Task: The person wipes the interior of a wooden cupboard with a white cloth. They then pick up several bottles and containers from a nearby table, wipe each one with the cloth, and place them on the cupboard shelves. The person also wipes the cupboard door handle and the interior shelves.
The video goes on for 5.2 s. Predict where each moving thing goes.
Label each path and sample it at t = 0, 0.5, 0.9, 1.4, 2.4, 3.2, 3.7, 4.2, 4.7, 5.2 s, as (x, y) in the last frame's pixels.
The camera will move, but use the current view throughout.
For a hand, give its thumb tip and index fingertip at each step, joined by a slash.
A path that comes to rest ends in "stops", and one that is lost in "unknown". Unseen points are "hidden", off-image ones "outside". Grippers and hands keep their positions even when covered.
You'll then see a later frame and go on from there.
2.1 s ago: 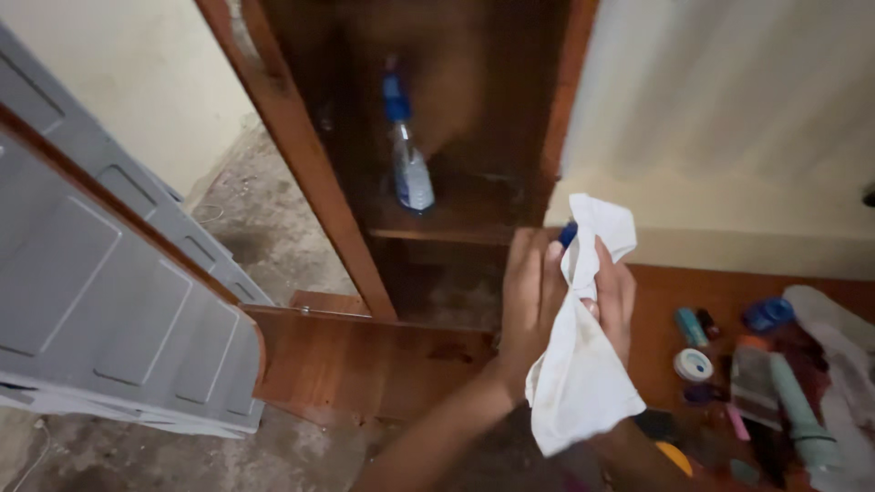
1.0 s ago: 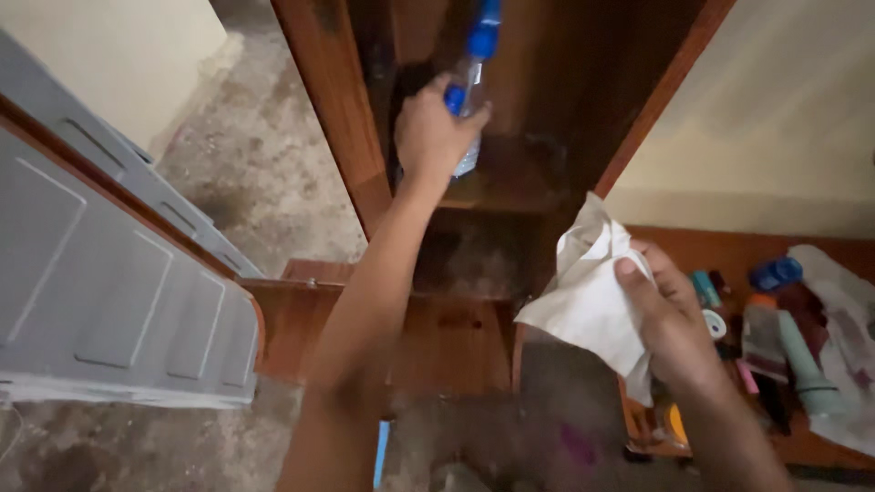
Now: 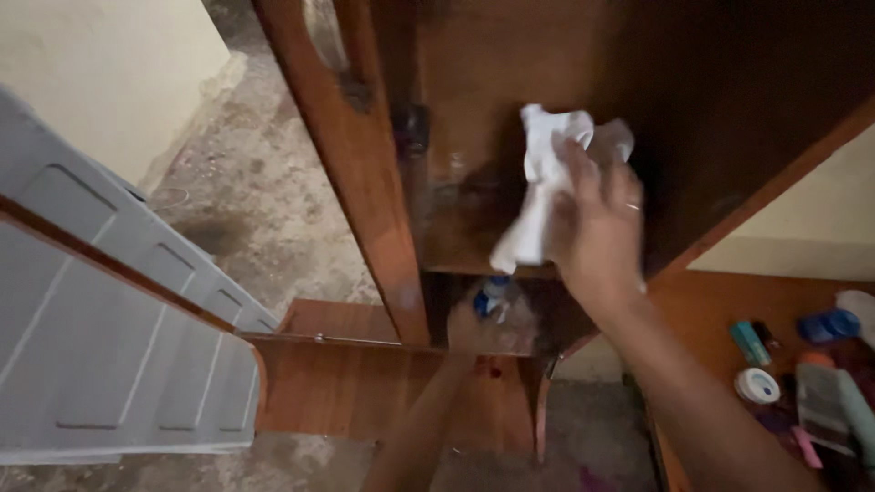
white cloth: (544, 178) (482, 202) (502, 280) (481, 238) (528, 8) outside (522, 148) outside (588, 175) (766, 47)
small blue bottle: (483, 303) (432, 318) (340, 108) (334, 126) (293, 87) (313, 96) (314, 91) (304, 75) (310, 79) (320, 71)
left hand: (503, 310)/(487, 283) (453, 263)/(417, 226) (372, 24)/outside (371, 8)/(379, 36) outside (353, 20)/(356, 23) (358, 14)/(365, 30) outside (346, 1)/(355, 17) outside/(366, 12)
right hand: (563, 224)/(567, 169) (446, 241)/(433, 219) (524, 268)/(487, 269) (480, 237)/(459, 223) (553, 34)/outside outside (530, 163)/(527, 130) (720, 24)/outside (586, 192)/(590, 176) (828, 60)/(795, 17)

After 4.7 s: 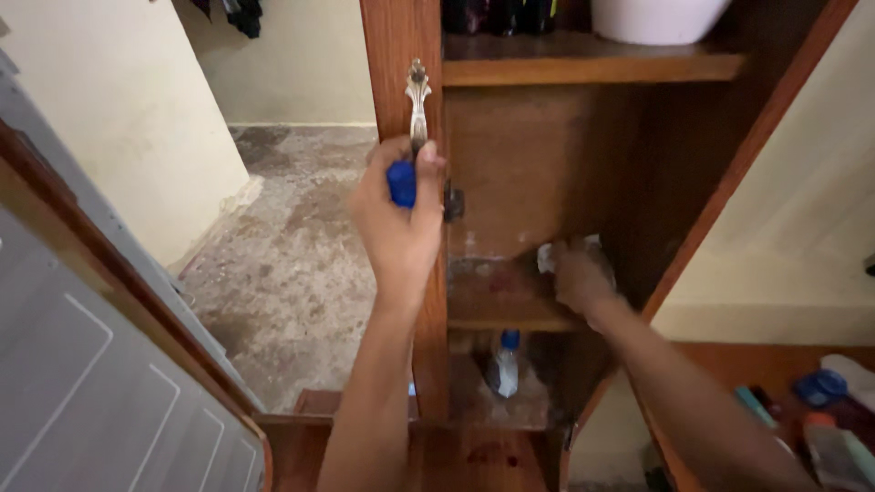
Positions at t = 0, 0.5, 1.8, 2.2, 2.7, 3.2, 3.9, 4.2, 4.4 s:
white cloth: (563, 253) (642, 158) (694, 201) (498, 59) (467, 80) (499, 61) (487, 60) (693, 48) (568, 80)
small blue bottle: (402, 186) (408, 182) (389, 187) (394, 205) (390, 209) (385, 208) (393, 204) stops
left hand: (426, 149)/(426, 155) (432, 146)/(431, 153) (412, 144)/(411, 148) (412, 148)/(412, 147) (406, 152)/(411, 147) (408, 151)/(410, 152) (418, 149)/(419, 157) stops
right hand: (564, 265)/(565, 254) (674, 162)/(651, 143) (697, 247)/(681, 211) (452, 122)/(444, 58) (467, 153)/(440, 104) (478, 111)/(480, 51) (445, 128)/(440, 72) (653, 110)/(666, 33) (539, 120)/(548, 52)

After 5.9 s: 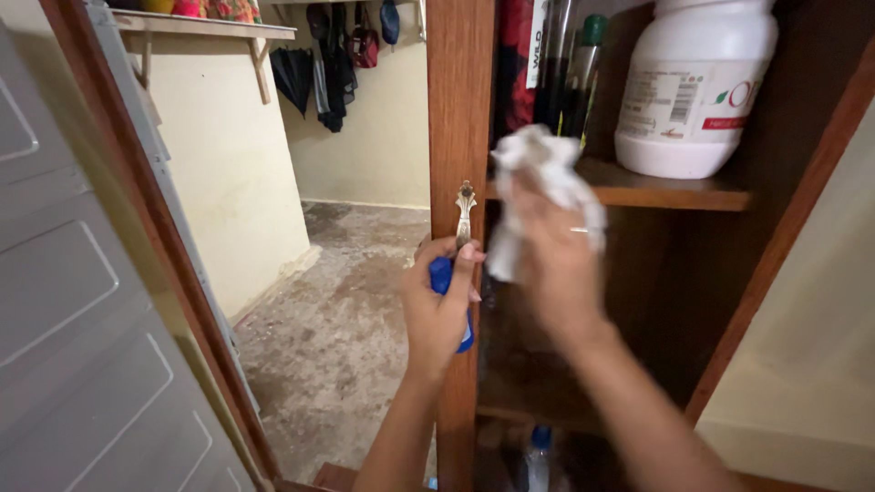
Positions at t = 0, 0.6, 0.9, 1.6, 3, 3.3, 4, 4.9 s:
white cloth: (547, 184) (536, 182) (704, 181) (506, 264) (522, 277) (502, 364) (544, 244) (539, 245)
right hand: (528, 224)/(529, 179) (515, 230)/(513, 188) (692, 236)/(694, 185) (499, 243)/(505, 226) (519, 247)/(511, 238) (501, 318)/(491, 305) (568, 261)/(556, 237) (553, 237)/(547, 220)

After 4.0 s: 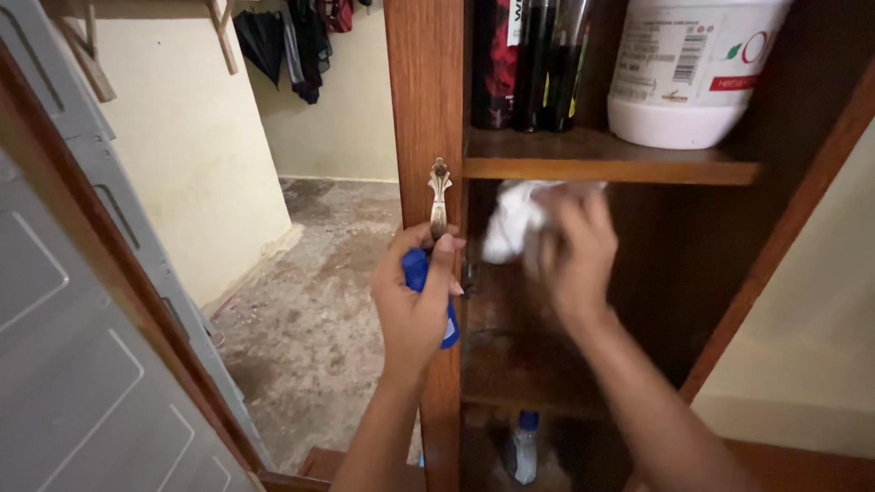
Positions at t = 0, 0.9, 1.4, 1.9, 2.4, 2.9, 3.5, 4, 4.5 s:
white cloth: (526, 219) (523, 218) (520, 217) (526, 296) (576, 209) (531, 321) (575, 276) (755, 189) (612, 388)
small blue bottle: (427, 290) (423, 288) (427, 288) (440, 298) (444, 301) (443, 300) (444, 304) (444, 302) (453, 302)
left hand: (446, 241)/(447, 232) (441, 242)/(443, 233) (447, 238)/(447, 227) (445, 233)/(454, 216) (450, 240)/(457, 222) (448, 239)/(453, 220) (447, 241)/(451, 222) (451, 240)/(452, 221) (460, 239)/(460, 219)
right hand: (553, 236)/(539, 211) (538, 210)/(531, 191) (498, 223)/(499, 203) (511, 287)/(502, 259) (542, 190)/(558, 169) (542, 334)/(531, 326) (566, 298)/(575, 274) (758, 259)/(741, 240) (637, 427)/(624, 416)

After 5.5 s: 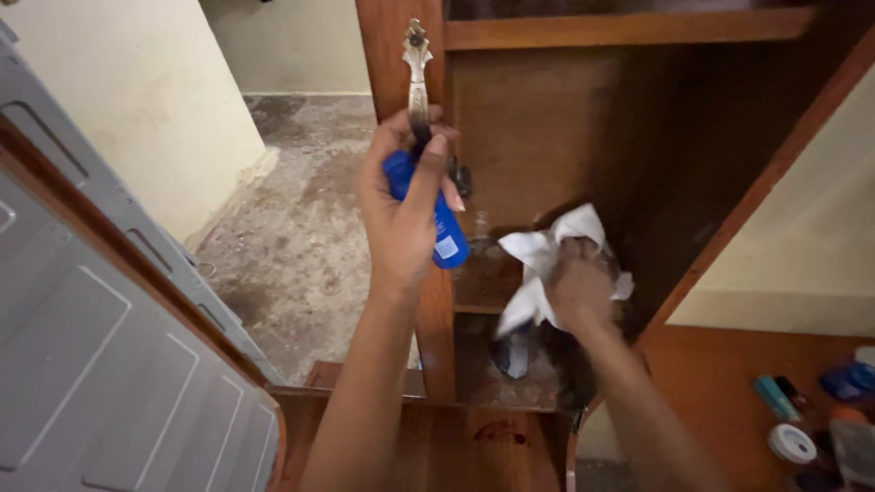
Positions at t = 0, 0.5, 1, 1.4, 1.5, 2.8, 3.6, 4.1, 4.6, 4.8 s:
white cloth: (554, 267) (553, 321) (506, 282) (582, 260) (535, 331) outside (666, 343) (722, 338) (713, 364) (606, 473)
small blue bottle: (432, 216) (427, 219) (420, 232) (477, 328) (485, 333) (701, 448) outside outside (716, 459) (648, 377)
left hand: (435, 141)/(436, 115) (438, 145)/(436, 118) (417, 153)/(411, 114) (446, 257)/(473, 270) (472, 274)/(495, 271) (668, 420)/(661, 410) outside outside/(735, 477) (724, 438)/(685, 387) (669, 371)/(621, 340)
right hand: (551, 266)/(567, 245) (546, 313)/(524, 294) (495, 277)/(492, 271) (589, 305)/(582, 273) (514, 395)/(524, 353) outside/(686, 482) (753, 416)/(646, 375) (776, 401)/(665, 347) (742, 423)/(641, 354) (634, 361)/(564, 375)

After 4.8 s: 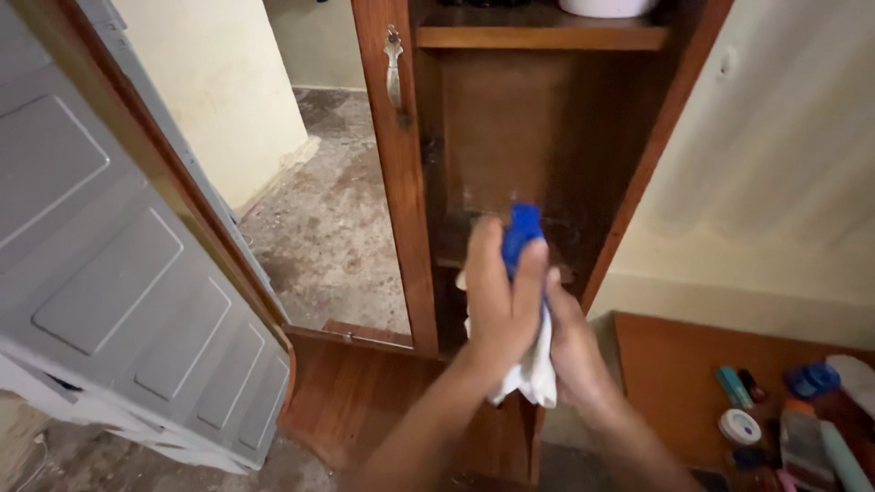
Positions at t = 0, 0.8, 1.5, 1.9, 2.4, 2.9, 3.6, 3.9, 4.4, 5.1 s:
white cloth: (530, 362) (573, 324) (612, 353) outside outside outside outside outside outside outside
small blue bottle: (522, 243) (483, 217) (467, 206) (467, 206) hidden hidden hidden hidden hidden hidden
left hand: (542, 246)/(525, 237) (475, 202)/(471, 172) (545, 223)/(517, 181) (775, 429)/(796, 415) outside outside/(817, 488) (746, 466)/(767, 435) (751, 447)/(773, 432) (748, 410)/(755, 403) (725, 403)/(730, 394)
right hand: (556, 278)/(512, 294) (599, 289)/(566, 297) (659, 338)/(610, 338) outside outside outside outside outside outside outside

